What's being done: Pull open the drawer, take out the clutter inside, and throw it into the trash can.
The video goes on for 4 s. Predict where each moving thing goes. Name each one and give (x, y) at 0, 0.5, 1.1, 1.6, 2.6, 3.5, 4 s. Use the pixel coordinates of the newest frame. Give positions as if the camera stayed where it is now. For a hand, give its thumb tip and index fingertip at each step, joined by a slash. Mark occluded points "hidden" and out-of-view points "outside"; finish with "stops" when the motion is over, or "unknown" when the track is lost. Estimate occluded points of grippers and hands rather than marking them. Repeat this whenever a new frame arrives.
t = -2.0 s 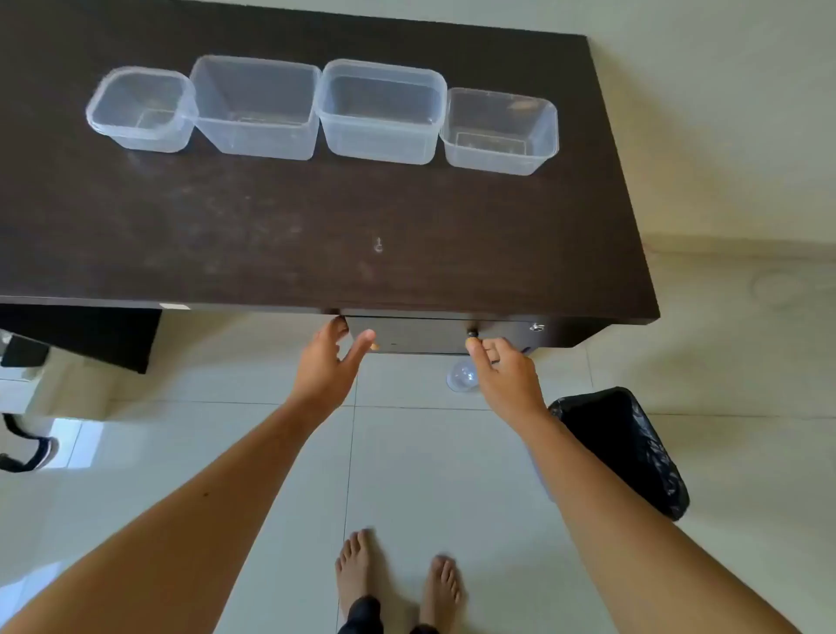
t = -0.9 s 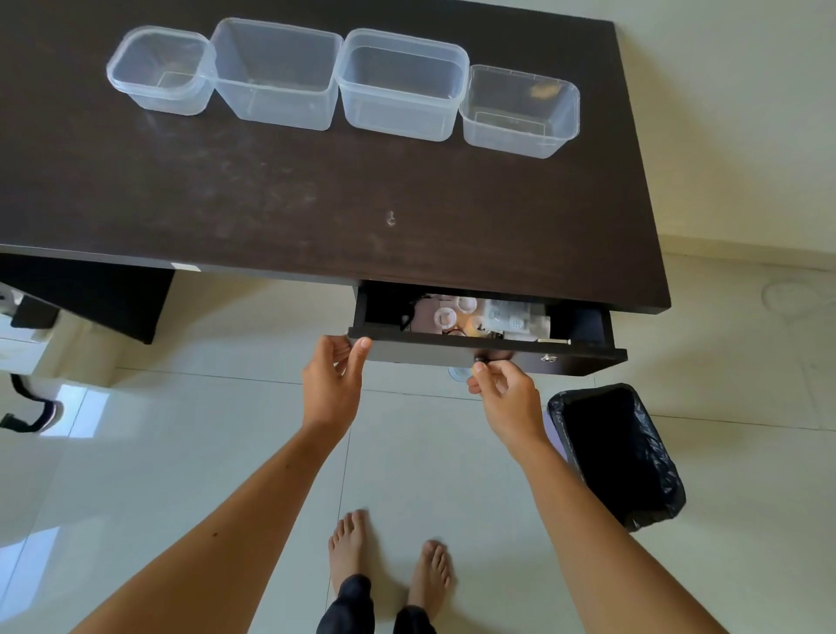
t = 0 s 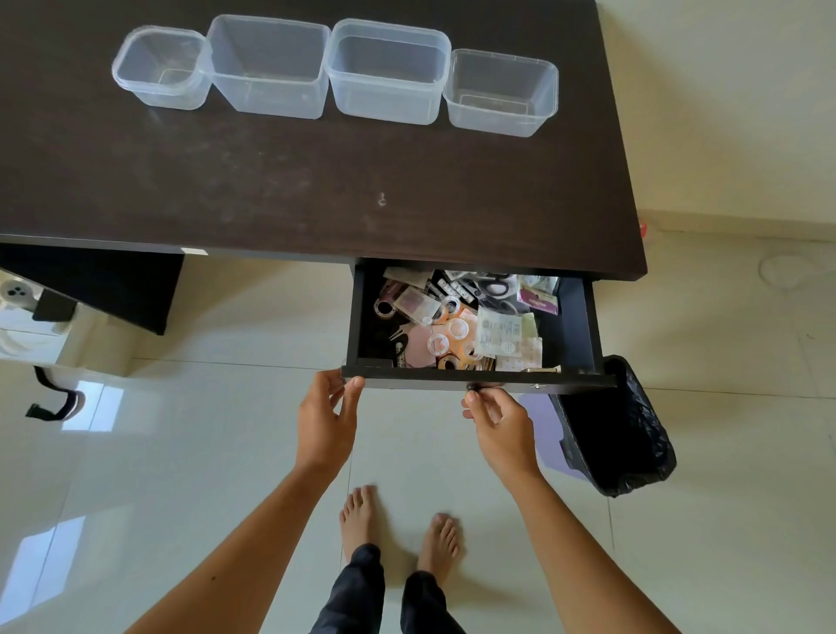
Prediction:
dark wooden drawer: (475, 332) (474, 328) (475, 332) (472, 347) stops
bundle of clear plastic wrappers: (494, 327) (494, 327) (494, 327) (494, 327) (494, 327) (476, 344) (443, 339)
left hand: (358, 379)/(347, 383) (358, 340)/(345, 330) (357, 332)/(344, 319) (350, 364)/(339, 350) (401, 352)/(392, 330) (416, 349)/(393, 331) (409, 348)/(379, 342)
right hand: (471, 396)/(468, 397) (575, 376)/(578, 387) (593, 353)/(599, 348) (592, 392)/(598, 385) (525, 366)/(533, 357) (510, 358)/(514, 346) (498, 376)/(508, 367)

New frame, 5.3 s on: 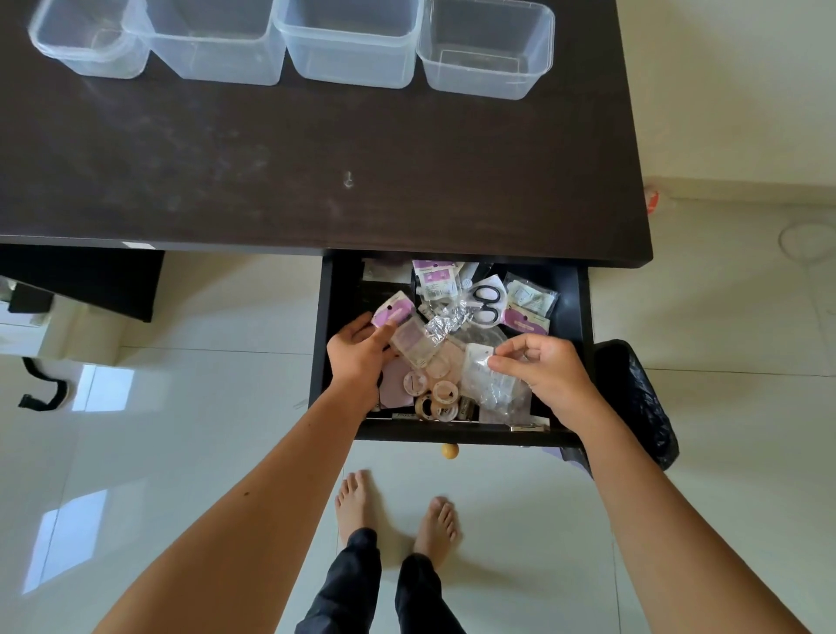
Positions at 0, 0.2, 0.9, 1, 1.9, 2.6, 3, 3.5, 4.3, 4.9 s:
bundle of clear plastic wrappers: (438, 346) (440, 344) (432, 353) (428, 351) (426, 349) (406, 354) (406, 353) (405, 351) stops
plastic packet with pink label: (438, 278) (438, 278) (438, 278) (438, 278) (438, 278) (438, 278) (429, 289) (428, 294) (467, 299) (459, 311)
left hand: (405, 317)/(381, 318) (410, 316)/(407, 321) (422, 345)/(415, 339) (419, 346)/(411, 339) (410, 329)/(417, 345) (399, 358)/(393, 350) (400, 357)/(395, 348) (399, 355)/(395, 345) (395, 355)/(387, 342) (392, 355)/(385, 339)
right hand: (487, 365)/(495, 356) (485, 349)/(491, 338) (468, 334)/(481, 318) (494, 329)/(509, 312) (451, 356)/(441, 344) (456, 290)/(471, 272) (443, 311)/(453, 297) (446, 315)/(451, 291) (478, 321)/(465, 293) (467, 323)/(465, 305)

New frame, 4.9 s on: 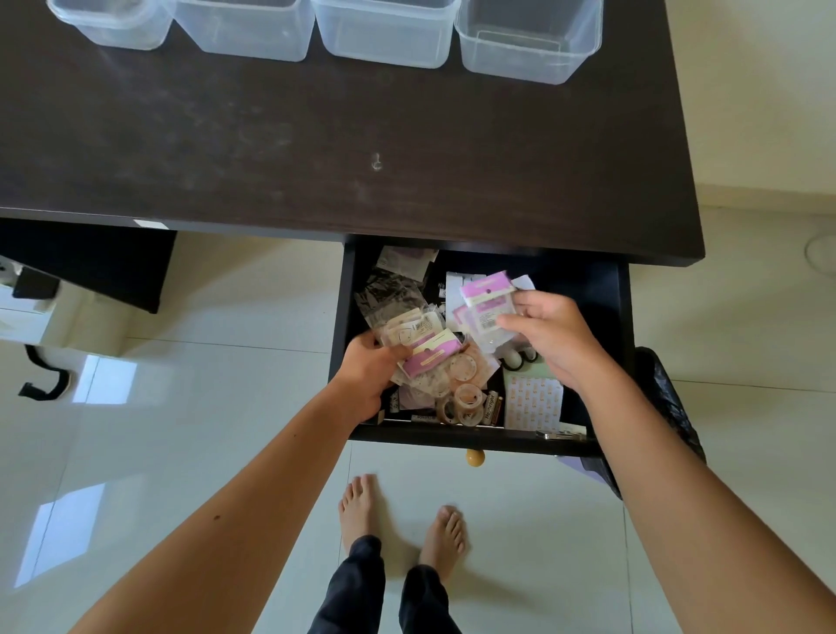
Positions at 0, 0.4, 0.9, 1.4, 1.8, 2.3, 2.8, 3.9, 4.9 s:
bundle of clear plastic wrappers: (422, 346) (425, 346) (436, 343) (432, 353) (430, 358) (430, 355) (431, 352) (446, 315) (573, 338)
plastic packet with pink label: (491, 307) (482, 299) (439, 324) (425, 341) (424, 342) (424, 340) (423, 339) hidden hidden
clear plastic pouch: (406, 263) (406, 263) (406, 263) (406, 263) (406, 263) (412, 264) (471, 287) (460, 302) (644, 328)
left hand: (414, 353)/(406, 336) (414, 354)/(408, 335) (422, 336)/(425, 327) (423, 351)/(411, 344) (421, 352)/(408, 347) (422, 353)/(407, 348) (421, 353)/(411, 347) (452, 314)/(453, 305) (618, 326)/(591, 323)
right hand: (497, 321)/(495, 301) (486, 312)/(489, 309) (448, 338)/(449, 323) (442, 291)/(441, 281) (404, 275)/(430, 280) (427, 274)/(440, 273) (476, 317)/(477, 316) (479, 317)/(493, 298) (638, 354)/(639, 345)

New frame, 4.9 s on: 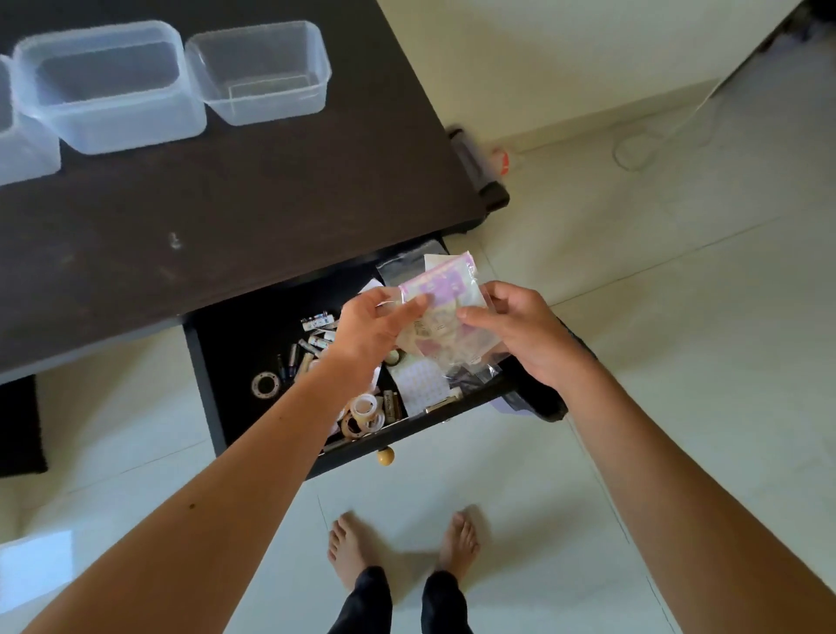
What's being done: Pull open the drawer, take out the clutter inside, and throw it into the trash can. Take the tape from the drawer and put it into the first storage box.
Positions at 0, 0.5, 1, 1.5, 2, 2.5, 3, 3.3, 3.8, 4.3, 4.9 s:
bundle of clear plastic wrappers: (444, 311) (533, 331) (556, 351) (528, 352) (515, 364) (515, 364) hidden hidden hidden hidden hidden
clear plastic pouch: (441, 294) (571, 316) (603, 334) (565, 338) hidden hidden hidden hidden hidden hidden hidden
stack of yellowish tape rolls: (364, 408) (364, 408) (364, 408) (364, 408) (364, 408) (364, 408) (364, 408) (364, 408) (364, 408) (350, 382) (347, 378)
left hand: (431, 299)/(419, 302) (542, 317)/(536, 312) (572, 345)/(557, 330) (551, 339)/(515, 330) (565, 337)/(531, 327) (535, 311)/(519, 297) (325, 340)/(318, 328) (297, 385)/(291, 368) (306, 402)/(300, 382) (327, 400)/(302, 373) (310, 380)/(305, 359)
right hand: (459, 312)/(460, 304) (576, 333)/(580, 326) (612, 351)/(617, 343) (588, 347)/(596, 340) (593, 356)/(598, 345) (568, 328)/(574, 314) (416, 321)/(420, 297) (358, 385)/(359, 358) (359, 413)/(358, 390) (359, 385)/(336, 355) (348, 374)/(343, 357)

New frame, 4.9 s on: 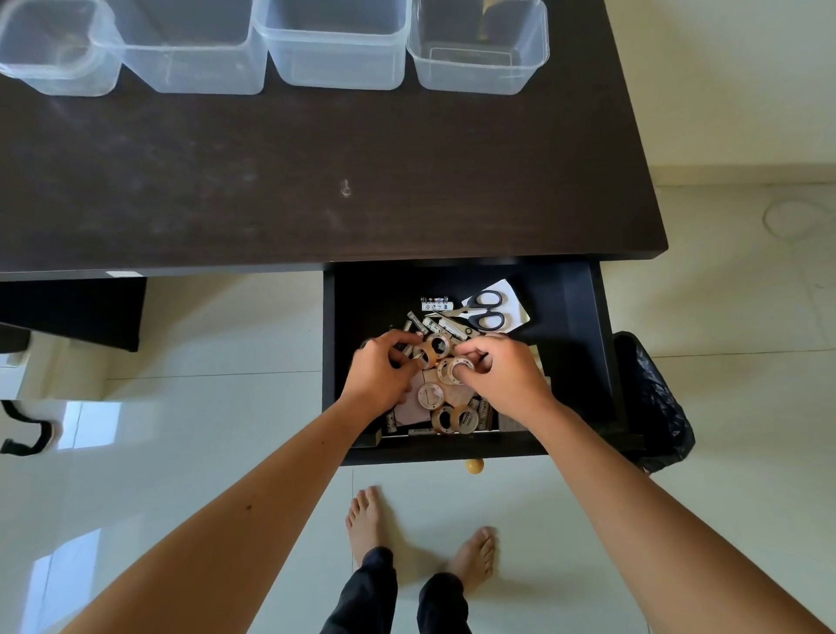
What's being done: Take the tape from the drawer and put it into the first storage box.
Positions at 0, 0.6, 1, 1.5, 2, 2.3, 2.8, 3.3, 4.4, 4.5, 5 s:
stack of yellowish tape rolls: (455, 371) (464, 365) (452, 352) (448, 357) (459, 349) (470, 361) (482, 398) (478, 420) (465, 378) (459, 374) (452, 371)
small yellowish tape roll: (436, 346) (426, 359) (422, 347) (415, 343) (417, 343) (433, 356) (415, 368) (423, 398) (412, 374) stops
left hand: (417, 361)/(418, 338) (426, 365)/(411, 353) (420, 352)/(417, 338) (412, 341)/(407, 338) (422, 343)/(411, 348) (436, 355)/(430, 356) (423, 370)/(426, 356) (427, 396)/(436, 375) (417, 370)/(426, 359) (415, 370)/(424, 361) (412, 366)/(418, 356)
right hand: (457, 369)/(455, 350) (467, 365)/(461, 350) (452, 348)/(443, 327) (446, 353)/(446, 335) (460, 346)/(446, 324) (472, 362)/(453, 336) (489, 394)/(463, 386) (484, 415)/(457, 400) (467, 377)/(446, 354) (458, 373)/(442, 351) (456, 366)/(433, 341)

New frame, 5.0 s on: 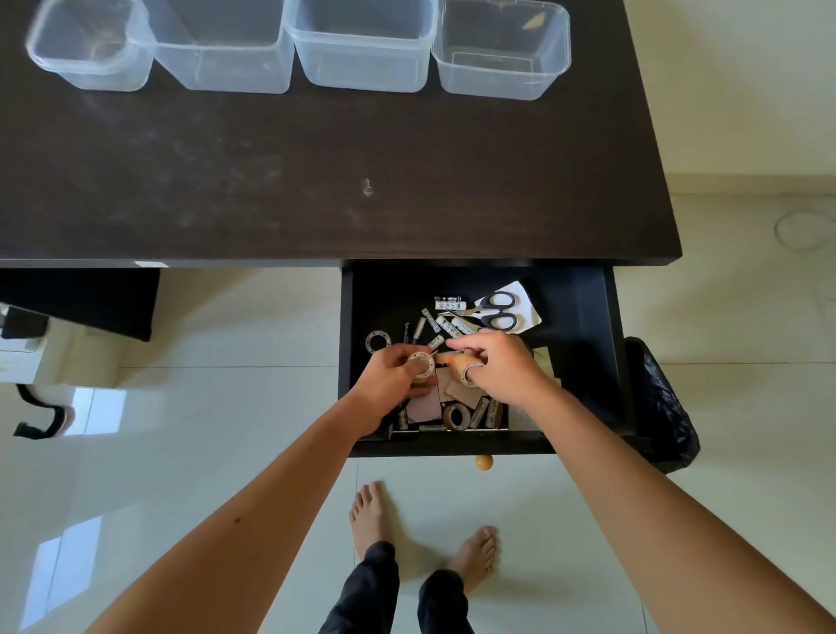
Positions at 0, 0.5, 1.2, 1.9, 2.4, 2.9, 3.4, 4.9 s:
stack of yellowish tape rolls: (464, 369) (473, 395) (467, 416) (469, 415) (476, 418) (488, 414) (488, 412) (543, 347)
small yellowish tape roll: (419, 366) hidden hidden hidden hidden hidden hidden (423, 334)
small clear tape roll: (378, 342) (378, 342) (378, 342) (378, 342) (378, 342) (378, 342) hidden (418, 338)
left hand: (425, 363)/(430, 353) (427, 350)/(419, 353) (424, 358)/(420, 355) (423, 359)/(417, 357) (424, 358)/(419, 356) (424, 359)/(418, 356) (419, 343)/(405, 335) (424, 323)/(426, 327)
right hand: (468, 364)/(445, 339) (474, 398)/(450, 376) (485, 407)/(442, 402) (495, 409)/(447, 405) (489, 415)/(455, 420) (510, 408)/(469, 411) (494, 411)/(460, 401) (536, 364)/(520, 324)

